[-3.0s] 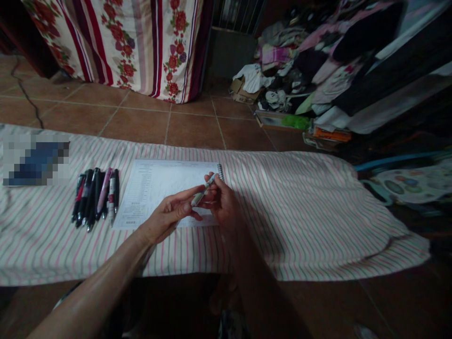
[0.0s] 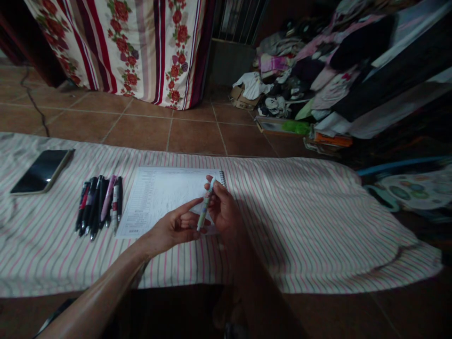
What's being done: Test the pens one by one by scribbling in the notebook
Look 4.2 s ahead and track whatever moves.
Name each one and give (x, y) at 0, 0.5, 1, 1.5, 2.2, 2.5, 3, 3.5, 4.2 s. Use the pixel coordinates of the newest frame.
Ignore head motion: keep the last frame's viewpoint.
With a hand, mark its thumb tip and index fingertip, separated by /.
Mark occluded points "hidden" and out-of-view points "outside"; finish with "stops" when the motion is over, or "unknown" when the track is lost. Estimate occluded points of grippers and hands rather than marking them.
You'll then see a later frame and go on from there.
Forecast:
left hand: (200, 237)/(203, 200) (196, 229)/(205, 204) (198, 231)/(205, 205) (201, 234)/(209, 210) (202, 232)/(208, 213) (205, 230)/(208, 214) (207, 237)/(209, 221) (205, 242)/(211, 216) (202, 235)/(210, 212)

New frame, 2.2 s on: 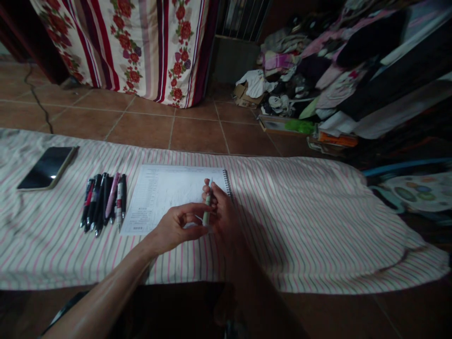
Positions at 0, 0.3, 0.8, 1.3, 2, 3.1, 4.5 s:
left hand: (206, 230)/(212, 211) (209, 228)/(213, 212) (211, 235)/(214, 220) (209, 240)/(215, 215) (206, 233)/(214, 211) (207, 230)/(214, 211) (213, 238)/(219, 217)

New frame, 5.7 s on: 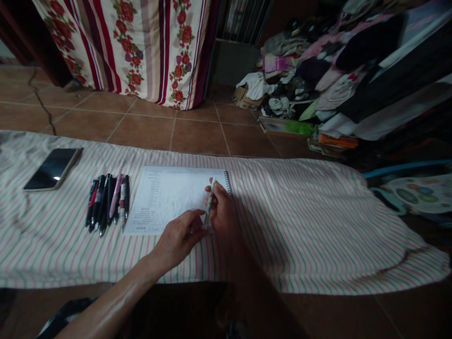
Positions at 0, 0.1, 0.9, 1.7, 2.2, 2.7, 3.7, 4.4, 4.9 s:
light green and white pen: (210, 203) (207, 204) (197, 201) (205, 202) (205, 203) (205, 202) (209, 203) stops
left hand: (203, 230)/(205, 215) (201, 229)/(203, 215) (190, 228)/(196, 214) (200, 229)/(206, 213) (202, 228)/(207, 212) (203, 226)/(205, 206) (209, 226)/(211, 210) (209, 229)/(211, 209) (209, 231)/(210, 207)
right hand: (214, 183)/(211, 181) (211, 183)/(207, 182) (201, 179)/(197, 179) (207, 179)/(202, 179) (205, 181)/(201, 181) stops

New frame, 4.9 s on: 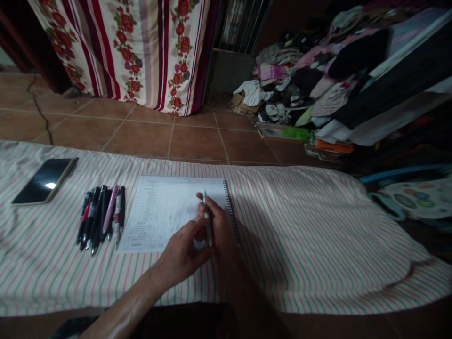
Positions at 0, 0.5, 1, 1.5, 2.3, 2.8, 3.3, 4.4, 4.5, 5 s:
left hand: (208, 248)/(209, 222) (209, 249)/(210, 223) (209, 246)/(209, 220) (212, 248)/(212, 224) (213, 253)/(212, 225) (211, 249)/(209, 221) (210, 246)/(207, 218) (215, 256)/(211, 228) (215, 257)/(211, 228) (215, 258)/(215, 230)
right hand: (206, 197)/(198, 194) (205, 197)/(198, 195) (205, 197)/(197, 196) (205, 197)/(197, 196) (205, 198)/(196, 195) (205, 197)/(197, 198) (203, 199)/(196, 200) (199, 202)/(188, 200) (200, 202)/(189, 200) (201, 206)/(190, 201)

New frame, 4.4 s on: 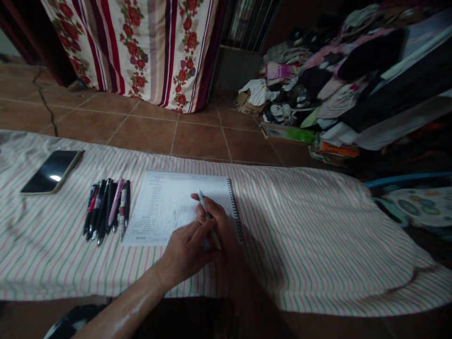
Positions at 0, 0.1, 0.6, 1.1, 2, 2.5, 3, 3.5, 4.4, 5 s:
light green and white pen: (209, 219) (209, 219) (210, 220) (210, 219) (201, 210) (197, 214) (234, 190) (217, 199) (213, 204) (251, 193)
left hand: (219, 252)/(216, 224) (220, 253)/(216, 224) (219, 254)/(220, 227) (218, 253)/(220, 226) (203, 238)/(206, 225) (197, 222)/(197, 211) (198, 236)/(206, 232) (203, 246)/(208, 243) (201, 246)/(208, 241) (201, 245)/(210, 238)
right hand: (205, 199)/(193, 196) (205, 199)/(194, 196) (207, 202)/(195, 197) (207, 201)/(197, 195) (198, 205)/(194, 192) (198, 203)/(191, 195) (225, 189)/(217, 191) (209, 199)/(205, 207) (204, 205)/(200, 207) (243, 195)/(236, 201)

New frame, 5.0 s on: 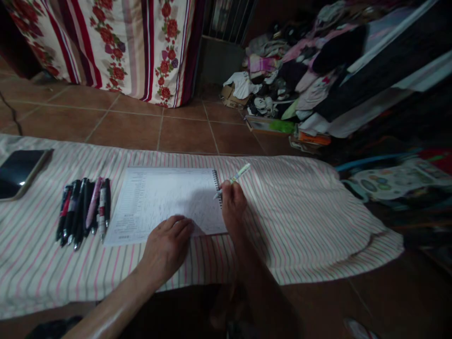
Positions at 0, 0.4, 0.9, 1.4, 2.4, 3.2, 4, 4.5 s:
light green and white pen: (232, 181) (263, 184) (285, 194) (308, 208) (304, 201) (298, 209) stops
left hand: (188, 235)/(196, 229) (188, 236)/(196, 229) (187, 236)/(196, 231) (187, 237)/(195, 231) (187, 236)/(195, 230) (165, 233)/(175, 226) (85, 219)/(90, 215) (102, 223)/(97, 225)
right hand: (226, 183)/(221, 190) (257, 190)/(250, 187) (278, 194)/(276, 193) (310, 205)/(308, 201) (300, 201)/(301, 198) (201, 196)/(201, 188) (182, 204)/(181, 197) (178, 201)/(176, 197)

